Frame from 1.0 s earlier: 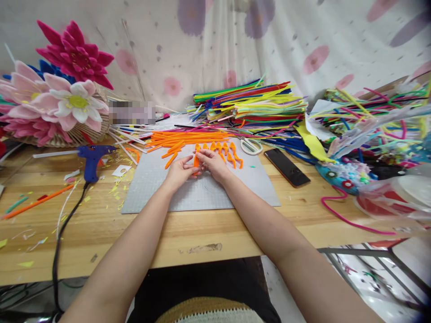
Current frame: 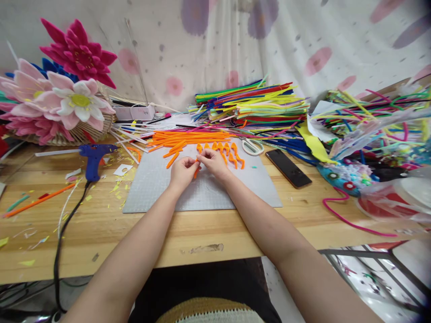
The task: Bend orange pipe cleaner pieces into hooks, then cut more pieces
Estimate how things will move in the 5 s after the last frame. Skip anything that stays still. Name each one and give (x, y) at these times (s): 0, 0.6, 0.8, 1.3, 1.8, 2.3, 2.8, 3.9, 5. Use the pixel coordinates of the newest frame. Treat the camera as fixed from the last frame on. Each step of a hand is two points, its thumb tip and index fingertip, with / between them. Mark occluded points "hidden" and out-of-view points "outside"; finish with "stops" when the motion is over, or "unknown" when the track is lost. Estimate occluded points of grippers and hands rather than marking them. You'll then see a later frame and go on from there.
left hand: (202, 161)/(198, 165) (201, 163)/(201, 166) (200, 163)/(201, 164) (203, 162)/(201, 164) (203, 165)/(202, 166) (205, 170)/(199, 163) (200, 165)/(197, 158) (195, 160)/(190, 157) (203, 165)/(201, 164)

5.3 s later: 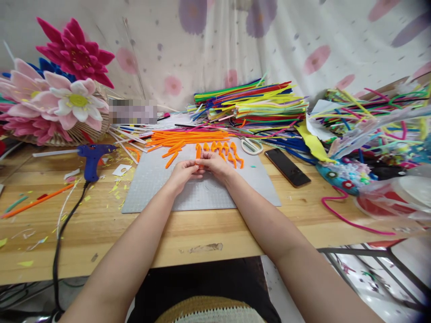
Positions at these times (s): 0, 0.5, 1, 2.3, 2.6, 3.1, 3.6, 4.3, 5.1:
short orange pipe cleaner piece: (200, 164) (201, 163) (201, 166) (197, 167) (196, 158) (197, 156) (193, 164) (198, 161) (198, 167)
left hand: (200, 167)/(201, 165) (198, 167)/(200, 164) (200, 172)/(201, 169) (197, 165)/(200, 165) (195, 158)/(189, 153) (197, 157)/(196, 156) (201, 166)/(196, 165) (200, 166)/(199, 167) (199, 167)/(202, 167)
right hand: (194, 161)/(202, 163) (197, 161)/(203, 161) (197, 164)/(201, 163) (196, 160)/(198, 162) (196, 153)/(205, 157) (197, 151)/(205, 156) (192, 156)/(203, 160) (194, 161)/(203, 162) (197, 161)/(199, 161)

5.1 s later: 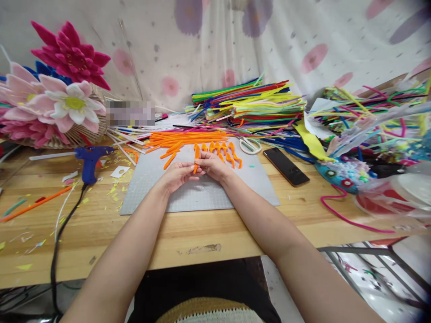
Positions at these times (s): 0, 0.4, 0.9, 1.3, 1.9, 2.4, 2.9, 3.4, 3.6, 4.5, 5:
short orange pipe cleaner piece: (196, 168) (198, 165) (198, 167) (198, 167) (196, 159) (196, 159) (187, 158) (181, 161) (180, 160) (180, 158) (178, 157)
white-handled scissors: (249, 144) (249, 144) (249, 144) (249, 144) (249, 144) (249, 144) (249, 144) (249, 144) (249, 144) (248, 146) (236, 159)
left hand: (197, 168)/(200, 168) (197, 166)/(203, 166) (198, 168)/(201, 167) (198, 168)/(201, 166) (199, 166)/(198, 167) (201, 166)/(199, 166) (189, 159)/(185, 158) (194, 161)/(188, 161) (188, 161)/(183, 158) (187, 158)/(184, 155) (184, 159)/(180, 155)
right hand: (194, 162)/(197, 162) (196, 158)/(200, 160) (195, 160)/(199, 162) (194, 161)/(200, 161) (191, 161)/(201, 162) (193, 158)/(200, 161) (189, 166)/(193, 165) (192, 166)/(192, 168) (211, 152)/(210, 149) (248, 150)/(253, 151) (228, 166)/(236, 163)

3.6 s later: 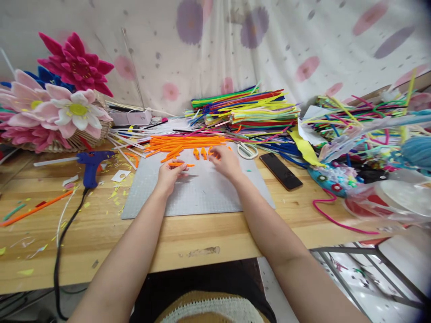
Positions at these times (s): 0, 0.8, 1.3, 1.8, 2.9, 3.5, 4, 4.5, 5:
white-handled scissors: (245, 149) (245, 151) (234, 165) (217, 173) (219, 174) (219, 174) (219, 174) (218, 173) (230, 162)
right hand: (210, 157)/(209, 154) (245, 155)/(250, 156) (227, 171)/(234, 167) (216, 180)/(224, 174) (217, 182)/(223, 175) (218, 181)/(224, 176) (217, 179)/(223, 175) (218, 177)/(224, 175) (227, 166)/(234, 165)

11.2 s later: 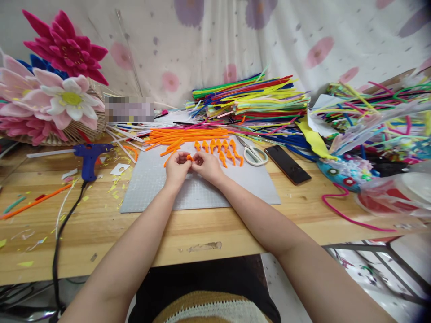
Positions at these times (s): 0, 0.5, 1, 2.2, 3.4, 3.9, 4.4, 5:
short orange pipe cleaner piece: (189, 159) (189, 157) (190, 159) (189, 161) (189, 161) (192, 163) (201, 158) (202, 154)
left hand: (191, 161)/(189, 155) (190, 161)/(189, 155) (191, 159)/(191, 156) (195, 156)/(191, 160) (198, 155)/(191, 161) (190, 157)/(185, 165) (196, 156)/(192, 164) (196, 150)/(193, 159)
right hand: (192, 164)/(193, 163) (194, 162)/(194, 161) (194, 160)/(194, 162) (188, 167)/(188, 171) (187, 164)/(189, 171) (194, 167)/(196, 172) (193, 157)/(195, 162) (193, 153)/(196, 159)

